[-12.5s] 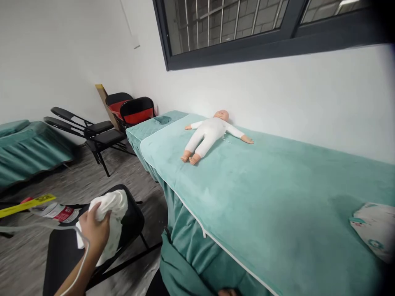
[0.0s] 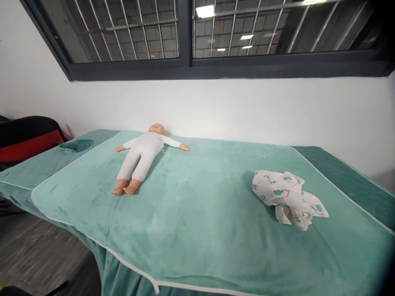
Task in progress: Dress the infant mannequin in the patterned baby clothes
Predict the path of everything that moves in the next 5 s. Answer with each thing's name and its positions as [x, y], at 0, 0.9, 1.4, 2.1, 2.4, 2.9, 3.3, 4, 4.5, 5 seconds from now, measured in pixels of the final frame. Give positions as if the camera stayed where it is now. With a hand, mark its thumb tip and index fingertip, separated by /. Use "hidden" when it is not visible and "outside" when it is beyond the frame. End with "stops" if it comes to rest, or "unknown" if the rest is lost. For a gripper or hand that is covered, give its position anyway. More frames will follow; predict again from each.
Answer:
patterned baby top: [281, 189] [281, 189] [272, 183] [230, 187] [209, 188] [214, 179] [215, 169] [198, 156] [170, 189] [165, 197]
patterned baby pants: hidden hidden hidden hidden hidden [203, 233] [202, 232] [215, 223] stops

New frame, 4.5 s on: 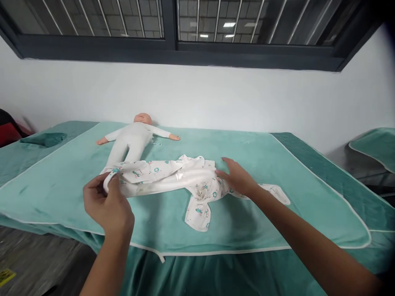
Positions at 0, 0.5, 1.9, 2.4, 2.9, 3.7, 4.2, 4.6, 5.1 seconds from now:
patterned baby top: [165, 175] [161, 184] [161, 184] [161, 184] [161, 184] [177, 197] [203, 177] [206, 180] [202, 185]
patterned baby pants: [210, 199] [213, 198] [246, 253] [298, 182] [287, 187] stops
left hand: [116, 177]/[107, 173] [191, 203]/[189, 189] [232, 251]/[230, 254] [203, 238]/[213, 226] [175, 208]/[182, 199] [167, 165]/[177, 160] [151, 160]/[156, 151] [155, 148]/[155, 142] [192, 178]/[193, 173]
right hand: [217, 172]/[220, 160] [206, 200]/[206, 194] [237, 253]/[227, 242] [294, 183]/[287, 176] [287, 196]/[296, 184] [190, 163]/[181, 154] [252, 160]/[237, 153] [257, 155]/[248, 154] [208, 175]/[207, 169]

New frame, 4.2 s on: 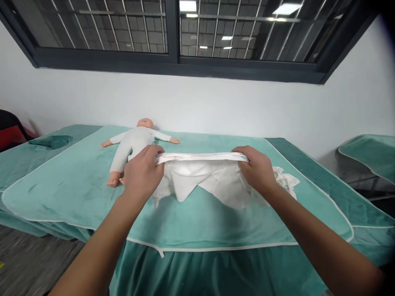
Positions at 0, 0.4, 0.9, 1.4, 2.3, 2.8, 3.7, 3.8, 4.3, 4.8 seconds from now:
patterned baby top: [201, 173] [204, 176] [200, 184] [203, 178] [204, 171] stops
left hand: [157, 159]/[161, 151] [159, 149]/[159, 143] [191, 178]/[192, 173] [194, 157]/[190, 155] [195, 153]/[188, 151] [198, 156]/[191, 152] [200, 156]/[195, 151] [200, 156]/[195, 152] [200, 163]/[194, 157] [199, 167]/[194, 160]
right hand: [243, 160]/[231, 153] [248, 156]/[242, 156] [206, 175]/[205, 170] [211, 162]/[213, 154] [210, 155]/[212, 153] [207, 158]/[207, 155] [203, 155]/[207, 151] [203, 156]/[207, 151] [202, 162]/[207, 156] [210, 190]/[209, 178]

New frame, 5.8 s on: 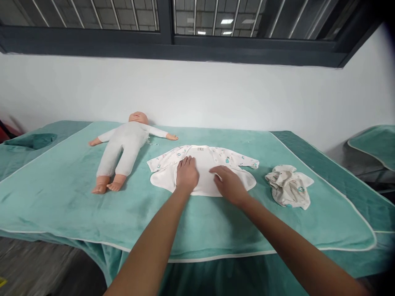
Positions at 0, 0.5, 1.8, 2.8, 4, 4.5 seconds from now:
patterned baby top: [204, 169] [204, 169] [204, 169] [204, 169] [197, 171] [196, 175]
left hand: [192, 168]/[194, 159] [195, 165]/[194, 160] [195, 168]/[196, 165] [168, 178]/[170, 170] [200, 184]/[200, 184] [170, 175]/[172, 175]
right hand: [216, 176]/[208, 173] [202, 160]/[207, 153] [201, 158]/[205, 151] [207, 188]/[210, 175] [195, 154]/[198, 152] [190, 148]/[189, 145]

